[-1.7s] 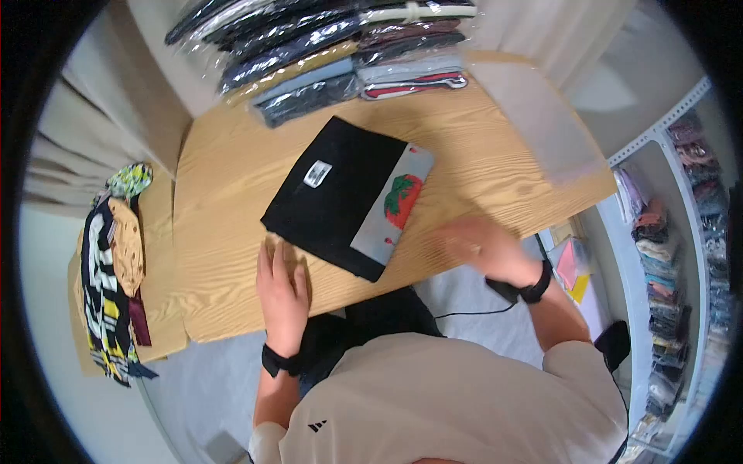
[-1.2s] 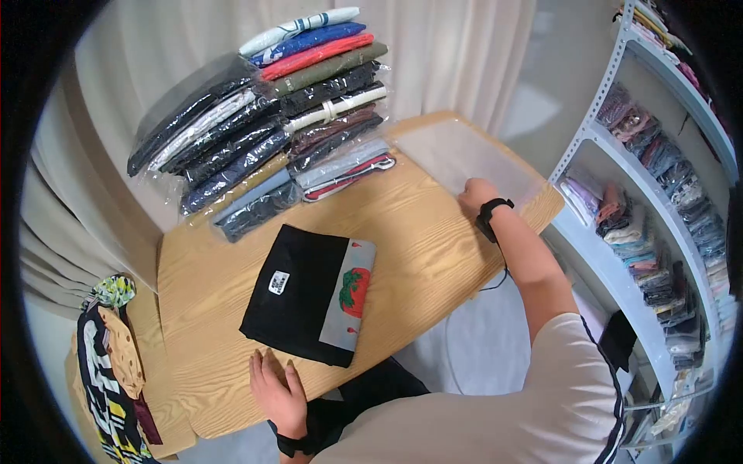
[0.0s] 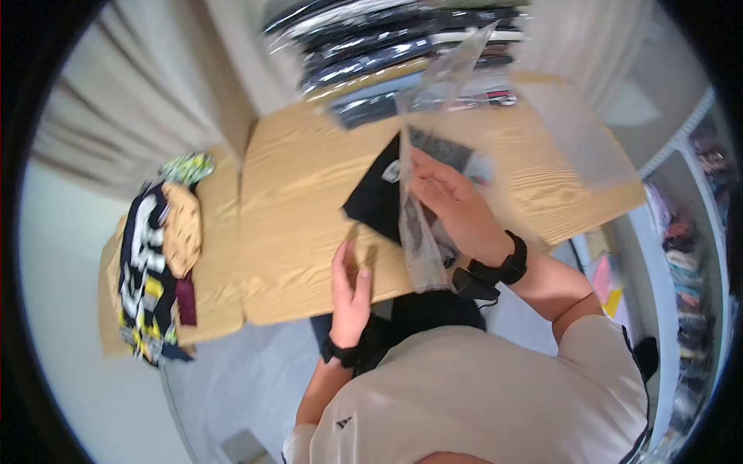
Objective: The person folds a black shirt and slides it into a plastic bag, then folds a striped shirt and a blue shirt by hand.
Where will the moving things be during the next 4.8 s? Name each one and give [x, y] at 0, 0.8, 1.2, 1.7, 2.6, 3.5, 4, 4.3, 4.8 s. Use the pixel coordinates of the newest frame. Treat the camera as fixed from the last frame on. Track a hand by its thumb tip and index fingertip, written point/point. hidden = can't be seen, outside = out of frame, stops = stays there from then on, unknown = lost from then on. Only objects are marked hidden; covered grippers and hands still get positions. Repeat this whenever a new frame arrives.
black shirt with strawberry print: [397, 183] [397, 183] [420, 194] [456, 211] [455, 240] [451, 238] [480, 248] [455, 273] [425, 216]
clear plastic bag: [435, 162] [301, 245] [304, 233] stops
left hand: [363, 269]/[348, 243] [259, 340]/[239, 325] [333, 318]/[318, 295] [383, 279]/[361, 249] [451, 289]/[464, 270] [425, 209]/[428, 215] [441, 286]/[478, 262] [401, 298]/[398, 255] [309, 307]/[293, 283]
right hand: [418, 186]/[411, 189] [246, 300]/[243, 292] [457, 151]/[465, 139] [511, 219]/[518, 214] [498, 276]/[503, 256] [510, 263]/[485, 256] [505, 245]/[506, 245] [485, 260]/[481, 252] [426, 220]/[415, 210]

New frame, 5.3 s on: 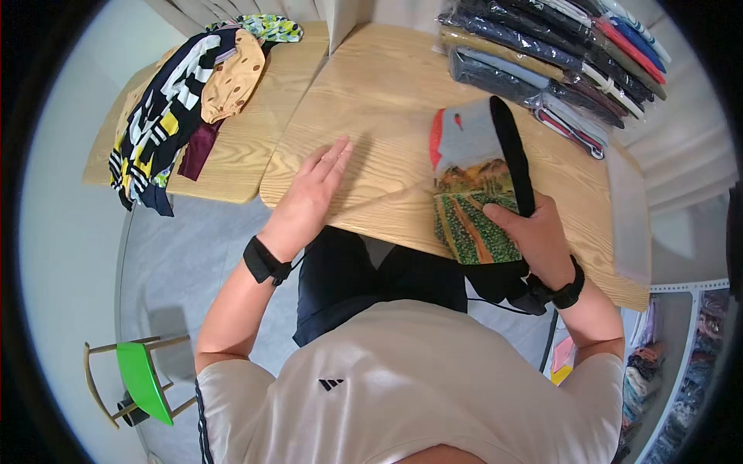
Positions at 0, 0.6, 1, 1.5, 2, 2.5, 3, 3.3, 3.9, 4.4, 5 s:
black shirt with strawberry print: [482, 191] [419, 183] [383, 126] [350, 123] [355, 154] [344, 142] [335, 145] [332, 141] [308, 113] [312, 131] [342, 150]
clear plastic bag: [354, 145] [361, 138] [358, 123] [345, 127] [359, 164] [352, 156] [351, 158] [349, 154] [332, 139] [341, 165] [361, 186]
left hand: [322, 192]/[348, 146] [329, 197]/[357, 136] [367, 193]/[413, 137] [340, 208]/[381, 150] [315, 229]/[318, 194] [314, 232]/[306, 230] [306, 230]/[300, 230] [307, 229]/[301, 228] [298, 231]/[291, 234] [251, 210]/[267, 227] [282, 237]/[289, 257]
right hand: [490, 207]/[489, 196] [426, 207]/[441, 191] [403, 160]/[405, 158] [362, 148]/[377, 142] [371, 218]/[356, 170] [358, 183]/[335, 157] [345, 214]/[323, 165] [333, 204]/[305, 173] [310, 191]/[296, 154] [408, 130]/[413, 139] [453, 171]/[459, 186]

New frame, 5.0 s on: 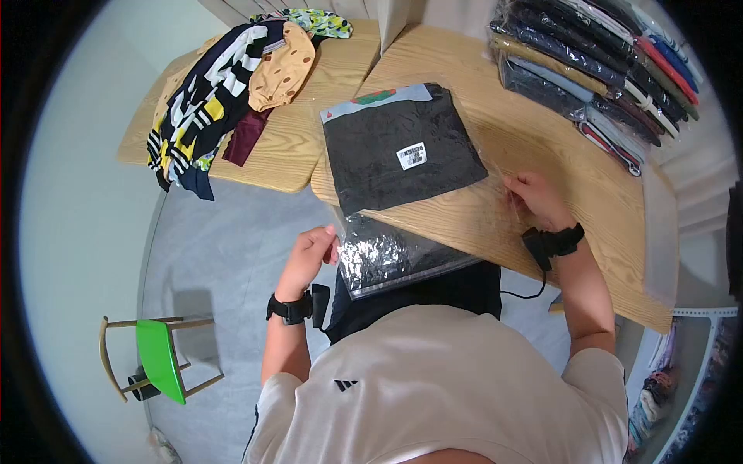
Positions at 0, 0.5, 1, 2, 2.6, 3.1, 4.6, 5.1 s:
black shirt with strawberry print: [401, 148] [413, 159] [421, 163] [427, 130] [447, 169] [445, 170] [449, 163] [444, 156]
clear plastic bag: [409, 186] [418, 198] [421, 200] [438, 65] [446, 197] [443, 213] [449, 169] [444, 160]
left hand: [334, 229]/[338, 250] [343, 242]/[341, 261] [340, 249]/[349, 217] outside/[317, 6] [365, 247]/[374, 232] [362, 251]/[377, 236] [358, 196]/[365, 214] [429, 198]/[438, 158]
right hand: [505, 178]/[509, 193] [512, 212]/[517, 225] [526, 230]/[516, 217] [599, 33]/[583, 27] [541, 258]/[534, 241] [524, 257]/[509, 238] [444, 207]/[448, 171] [432, 210]/[436, 176]

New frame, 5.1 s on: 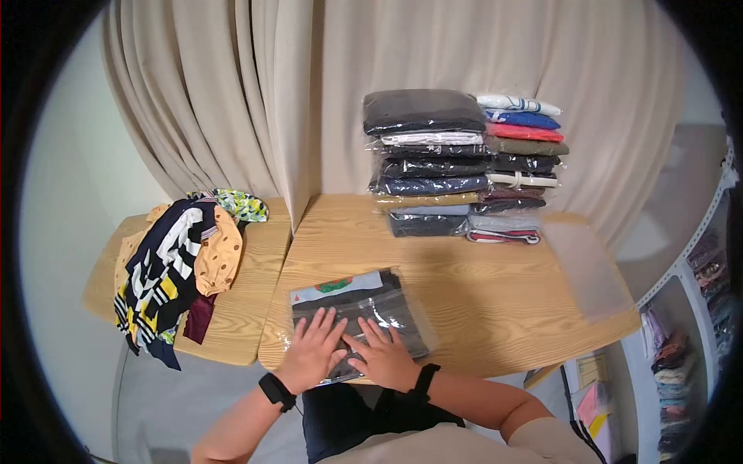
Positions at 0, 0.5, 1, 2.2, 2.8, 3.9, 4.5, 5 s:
black shirt with strawberry print: [354, 316] [354, 316] [354, 316] [354, 316] [354, 316] [366, 328] [385, 335] [388, 334]
clear plastic bag: [356, 318] [356, 318] [356, 318] [356, 318] [356, 318] [366, 327] [385, 335] [388, 333]
right hand: [353, 361]/[348, 335] [363, 353]/[357, 324] [363, 351]/[358, 324] [380, 331]/[367, 307] [384, 327]/[370, 302] [465, 288]/[459, 292] [449, 312]/[447, 316] [442, 324]/[443, 323]

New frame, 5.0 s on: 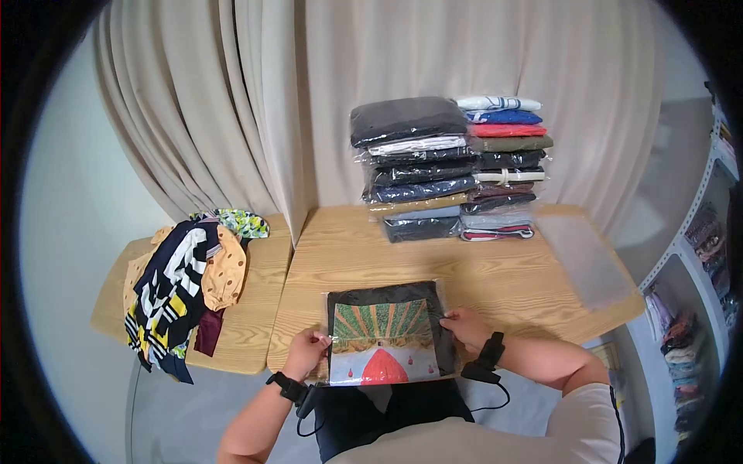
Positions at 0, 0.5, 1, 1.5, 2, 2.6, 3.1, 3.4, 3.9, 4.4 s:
black shirt with strawberry print: [389, 334] [400, 209] [408, 116] [407, 113] [407, 112] [416, 111] [412, 110] [422, 111] stops
clear plastic bag: [389, 334] [398, 206] [408, 116] [407, 113] [407, 112] [416, 111] [412, 110] [422, 111] stops
left hand: [328, 337]/[326, 341] [307, 213]/[304, 219] [356, 106]/[340, 107] [361, 111]/[362, 110] [360, 113]/[372, 119] [365, 116]/[377, 119] [336, 122]/[331, 129] [306, 169]/[289, 149] [193, 285]/[182, 284] [207, 277]/[195, 266]
right hand: [441, 322]/[442, 321] [484, 176]/[480, 173] [455, 98]/[458, 87] [445, 142]/[435, 112] [443, 129]/[438, 107] [432, 134]/[428, 107] [428, 137]/[425, 105] [415, 146]/[418, 111] [376, 307]/[368, 303] [396, 323]/[389, 320]

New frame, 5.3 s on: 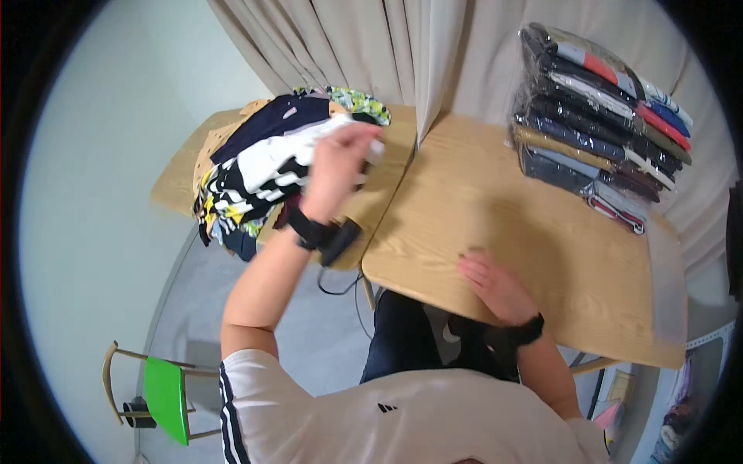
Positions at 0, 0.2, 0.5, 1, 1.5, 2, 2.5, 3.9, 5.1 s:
white, black and yellow striped shirt: [273, 174] [353, 279] [439, 309] [491, 305] [582, 247] [548, 225] [515, 215] [478, 228] [478, 228]
left hand: [368, 145]/[378, 139] [459, 303]/[473, 299] [405, 295]/[419, 279] [462, 322]/[480, 283] [460, 246]/[475, 203] [413, 98]/[413, 86] [361, 53]/[332, 53] [458, 265]/[467, 243] [355, 293]/[346, 275]
right hand: [496, 259]/[472, 259] [467, 277]/[449, 268] [477, 285]/[465, 282] [530, 282]/[517, 266] unknown

